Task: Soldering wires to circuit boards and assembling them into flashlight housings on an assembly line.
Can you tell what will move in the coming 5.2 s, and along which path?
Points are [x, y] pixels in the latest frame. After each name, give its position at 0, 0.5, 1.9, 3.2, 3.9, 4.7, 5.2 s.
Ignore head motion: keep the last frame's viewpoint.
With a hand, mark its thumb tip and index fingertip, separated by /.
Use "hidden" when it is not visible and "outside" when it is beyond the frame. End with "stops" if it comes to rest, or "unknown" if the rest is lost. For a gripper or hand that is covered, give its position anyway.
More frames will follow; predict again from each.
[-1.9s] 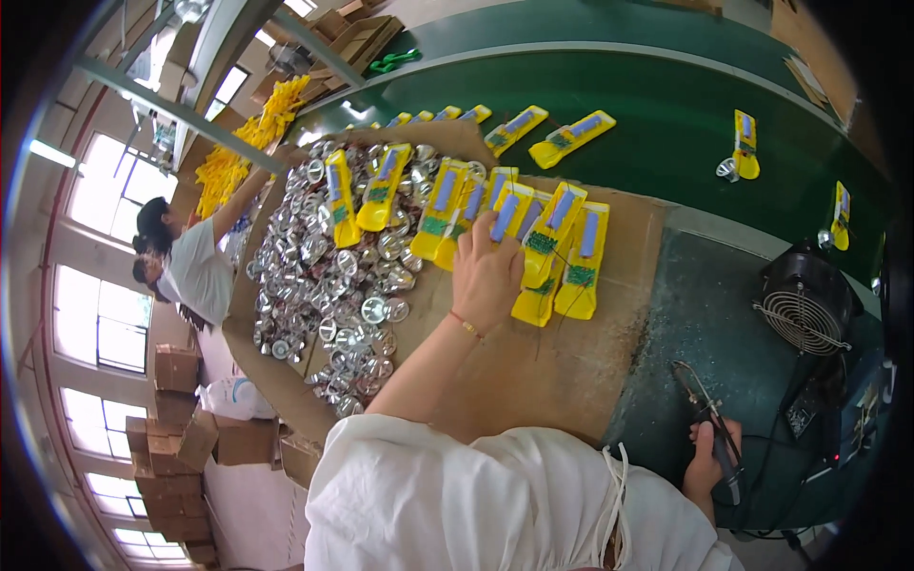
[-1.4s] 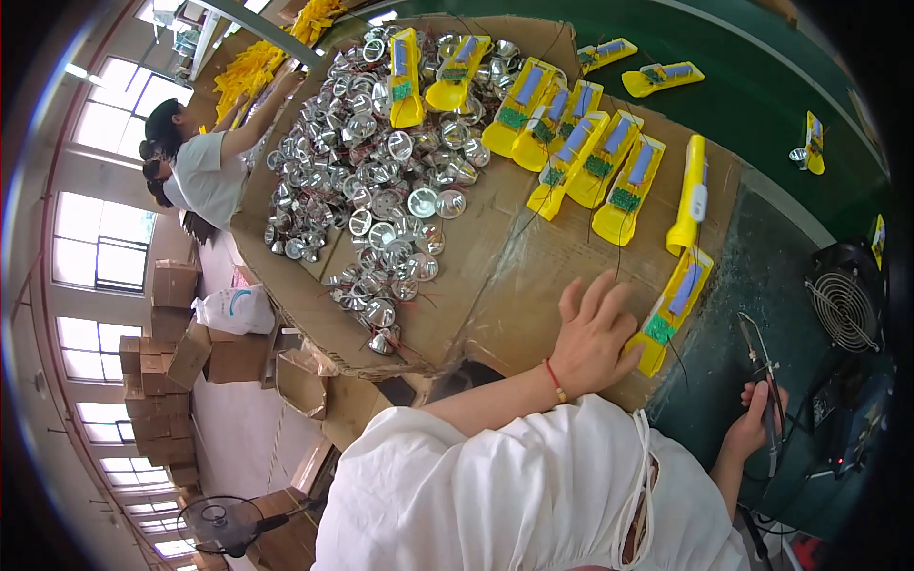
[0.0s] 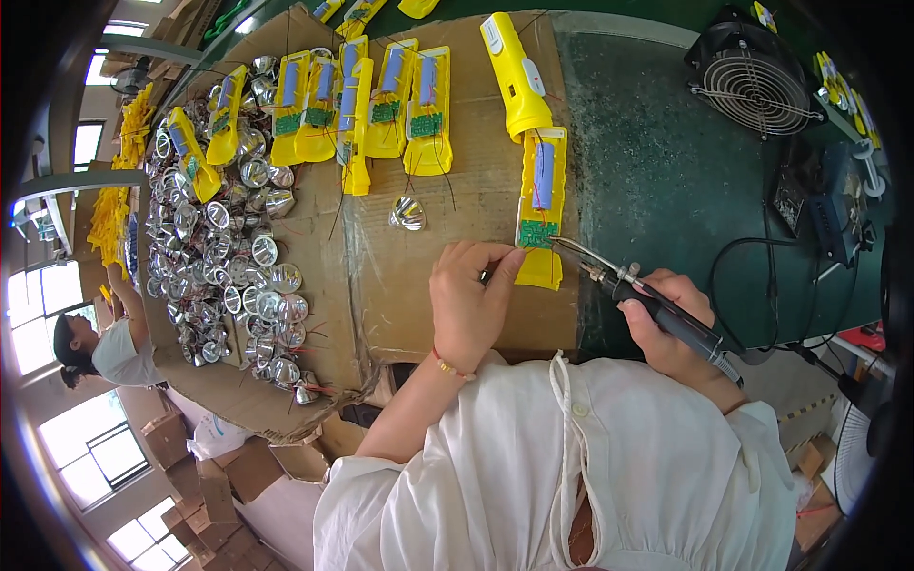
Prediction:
soldering iron with solder feed tube: [660, 308] [646, 305] [647, 295] [721, 258] [718, 253] [678, 260] [638, 281]
yellow flashlight housing with circuit board: [540, 207] [540, 207] [540, 207] outside outside stops
yellow flashlight housing with circuit board: [516, 76] [516, 76] [516, 76] [516, 76] [494, 87] [512, 183] [512, 183]
left hand: [516, 255]/[510, 253] [521, 252]/[514, 255] [523, 241]/[513, 253] [576, 22]/[555, 23] [507, 59]/[484, 40] [408, 183]/[391, 182] [487, 236]/[479, 231]
right hand: [627, 304]/[641, 287] [621, 303]/[637, 288] [624, 289]/[633, 275] [706, 244]/[712, 240] [703, 239]/[710, 235] [654, 249]/[665, 238] [603, 268]/[614, 253]

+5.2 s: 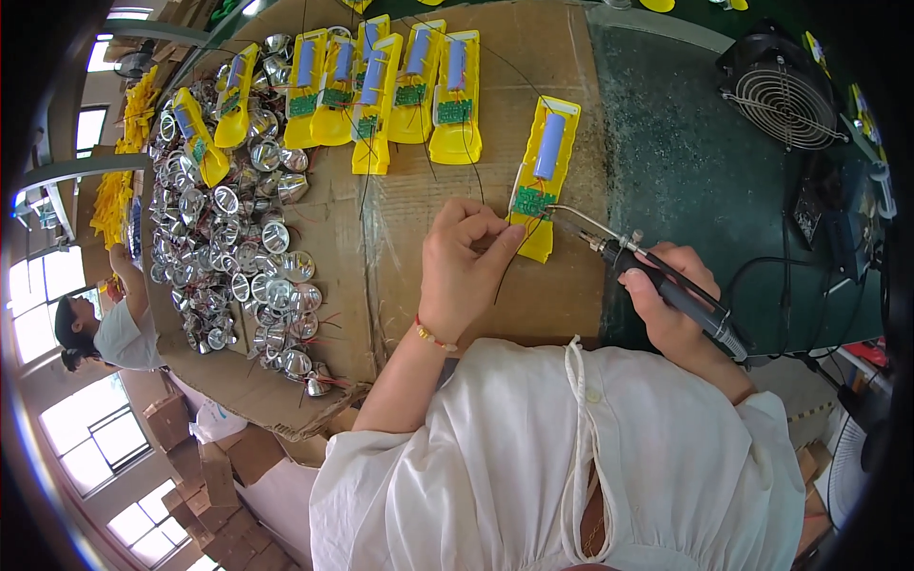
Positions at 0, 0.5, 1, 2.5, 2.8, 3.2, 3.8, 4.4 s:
soldering iron with solder feed tube: [665, 288] [658, 294] [670, 288] [704, 282] [712, 274] [706, 265] [716, 257] [725, 248]
yellow flashlight housing with circuit board: [543, 177] [543, 177] [543, 177] [552, 176] [630, 74] outside stops
yellow flashlight housing with circuit board: outside outside outside outside outside outside [575, 82] [553, 170]
silver reflector with wires: hidden hidden hidden [513, 278] [593, 182] outside stops
right hand: [632, 272]/[644, 259] [617, 277]/[633, 264] [636, 274]/[646, 260] [674, 258]/[682, 249] [687, 253]/[694, 246] [677, 251]/[690, 244] [695, 243]/[701, 239] [710, 230]/[707, 224]

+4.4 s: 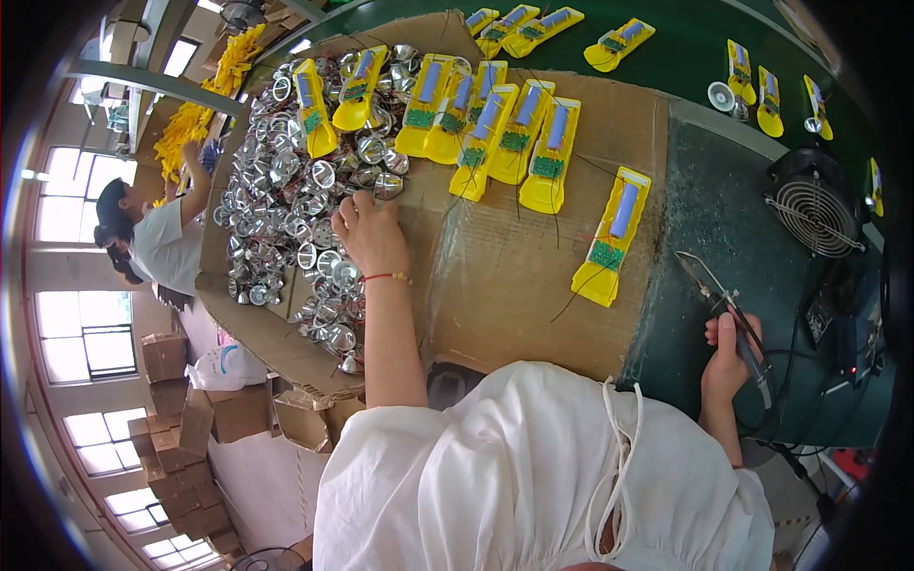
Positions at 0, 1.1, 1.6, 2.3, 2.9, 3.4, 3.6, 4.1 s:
soldering iron with solder feed tube: [738, 331] [688, 343] [705, 345] [708, 353] [704, 343] [693, 335] [691, 334] [706, 339]
left hand: [387, 209]/[388, 204] [585, 274]/[584, 267] [588, 270]/[583, 267] [520, 325]/[548, 310] [581, 276]/[577, 271] [592, 270]/[590, 270] stops
right hand: [729, 313]/[727, 308] [661, 324]/[672, 317] [684, 325]/[693, 316] [693, 334]/[702, 324] [691, 330]/[701, 319] [672, 319]/[681, 310] [669, 318]/[678, 311] [685, 319]/[694, 310]

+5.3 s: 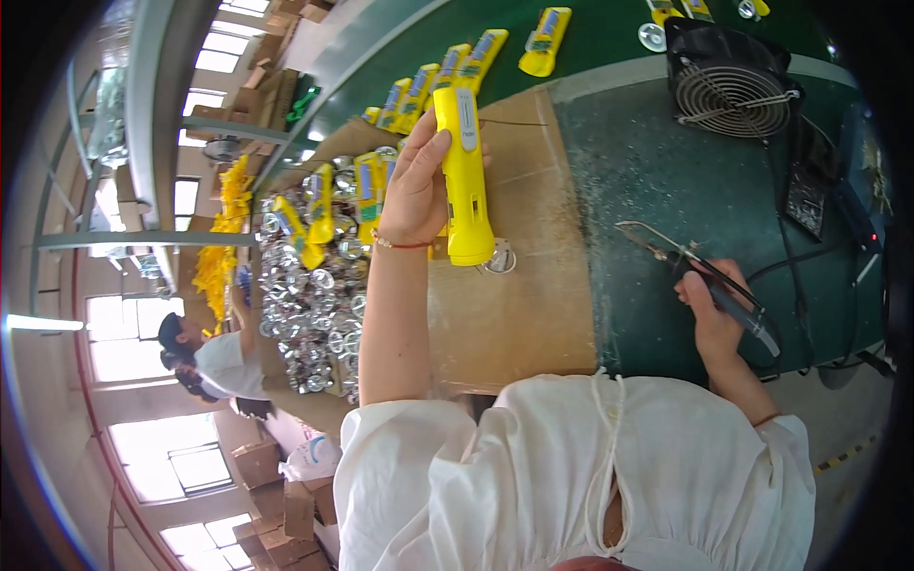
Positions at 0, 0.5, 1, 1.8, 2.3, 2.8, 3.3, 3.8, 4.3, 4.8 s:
soldering iron with solder feed tube: [714, 287] [708, 283] [700, 290] [678, 284] [679, 284] [675, 284] [680, 273] [682, 277] [686, 272] [720, 268]
yellow flashlight housing with circuit board: [463, 176] [430, 180] [469, 131] [623, 16] [649, 22] stops
yellow flashlight housing with circuit board: [544, 40] [544, 40] [544, 40] [544, 40] [544, 40] [548, 34] [515, 200] [542, 251] stops
silver reflector with wires: [498, 258] [491, 244] [544, 211] [600, 54] [608, 49] stops
left hand: [444, 131]/[456, 100] [404, 122]/[419, 75] [403, 82]/[467, 55] [614, 8]/outside outside [538, 22]/[527, 0] [514, 173]/[504, 136] [418, 216]/[379, 197] [415, 254]/[385, 238] [465, 276]/[458, 264]
right hand: [686, 274]/[694, 265] [685, 269]/[690, 262] [673, 276]/[680, 271] [647, 270]/[653, 262] [649, 262]/[652, 255] [646, 261]/[647, 258] [651, 249]/[657, 247] [649, 252]/[656, 248] [652, 250]/[660, 250] [695, 246]/[700, 241]

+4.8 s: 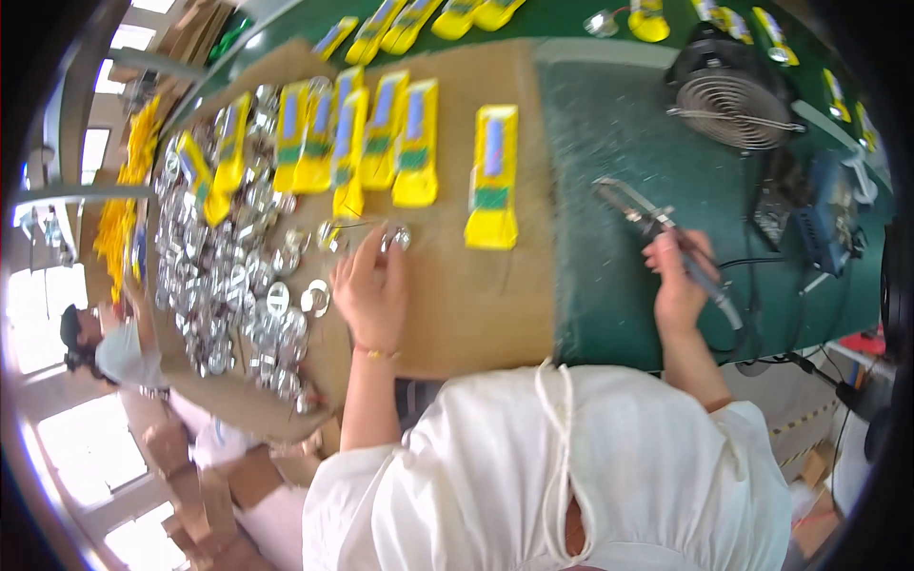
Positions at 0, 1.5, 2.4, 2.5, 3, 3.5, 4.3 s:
soldering iron with solder feed tube: [683, 257] [681, 241] [621, 311] [620, 309] [620, 305] [609, 294] [640, 294]
silver reflector with wires: [396, 238] [330, 301] hidden hidden hidden hidden [464, 316]
left hand: [396, 246]/[390, 232] [317, 287]/[327, 285] [491, 262]/[484, 261] [494, 261]/[487, 260] [492, 260]/[486, 263] [493, 259]/[489, 264] [489, 261]/[482, 268]
right hand: [661, 234]/[663, 229] [668, 227]/[664, 222] [584, 297]/[596, 284] [584, 296]/[595, 284] [589, 293]/[599, 278] [576, 281]/[584, 267] [606, 279]/[614, 262]

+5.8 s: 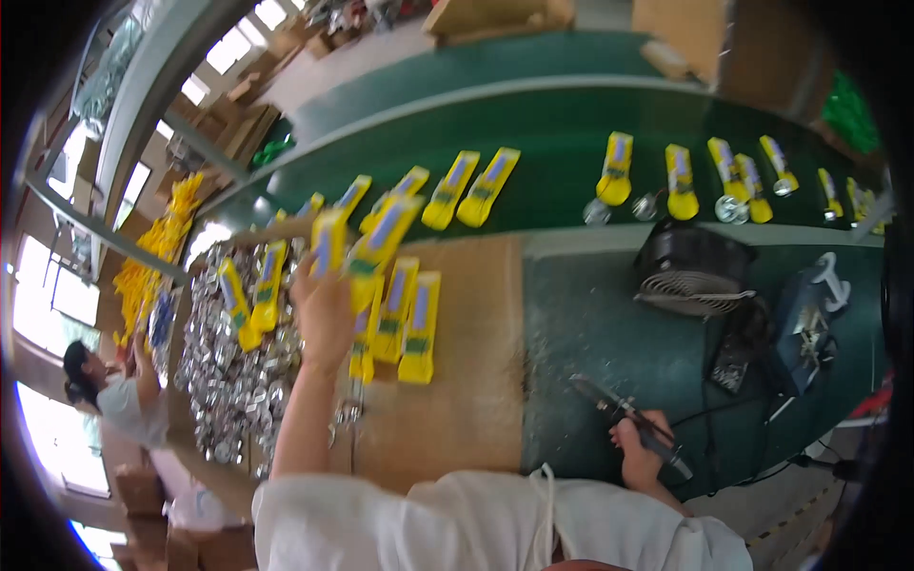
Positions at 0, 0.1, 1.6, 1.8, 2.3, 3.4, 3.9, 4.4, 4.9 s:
soldering iron with solder feed tube: [643, 431] [636, 435] [642, 451] [581, 495] [579, 483] [591, 483] [626, 452] [605, 487] [581, 474]
yellow flashlight housing with circuit board: [380, 240] [324, 287] [489, 398] stops
yellow flashlight housing with circuit board: [327, 250] [287, 301] [304, 335] stops
silver reflector with wires: [347, 414] [347, 414] hidden [444, 481] hidden hidden [459, 470] [459, 468] [478, 472]
left hand: [363, 274]/[364, 263] [306, 319]/[305, 315] [371, 405]/[366, 402] [443, 448]/[445, 442] [478, 440]/[473, 441] [480, 433]/[475, 437] [480, 431]/[474, 436] [455, 458]/[456, 449] [482, 442]/[476, 446]
right hand: [627, 426]/[633, 422] [618, 428]/[624, 424] [628, 440]/[631, 431] [558, 488]/[570, 477] [547, 474]/[560, 463] [563, 469]/[572, 458] [611, 446]/[622, 432] [580, 480]/[592, 468] [550, 462]/[561, 453]

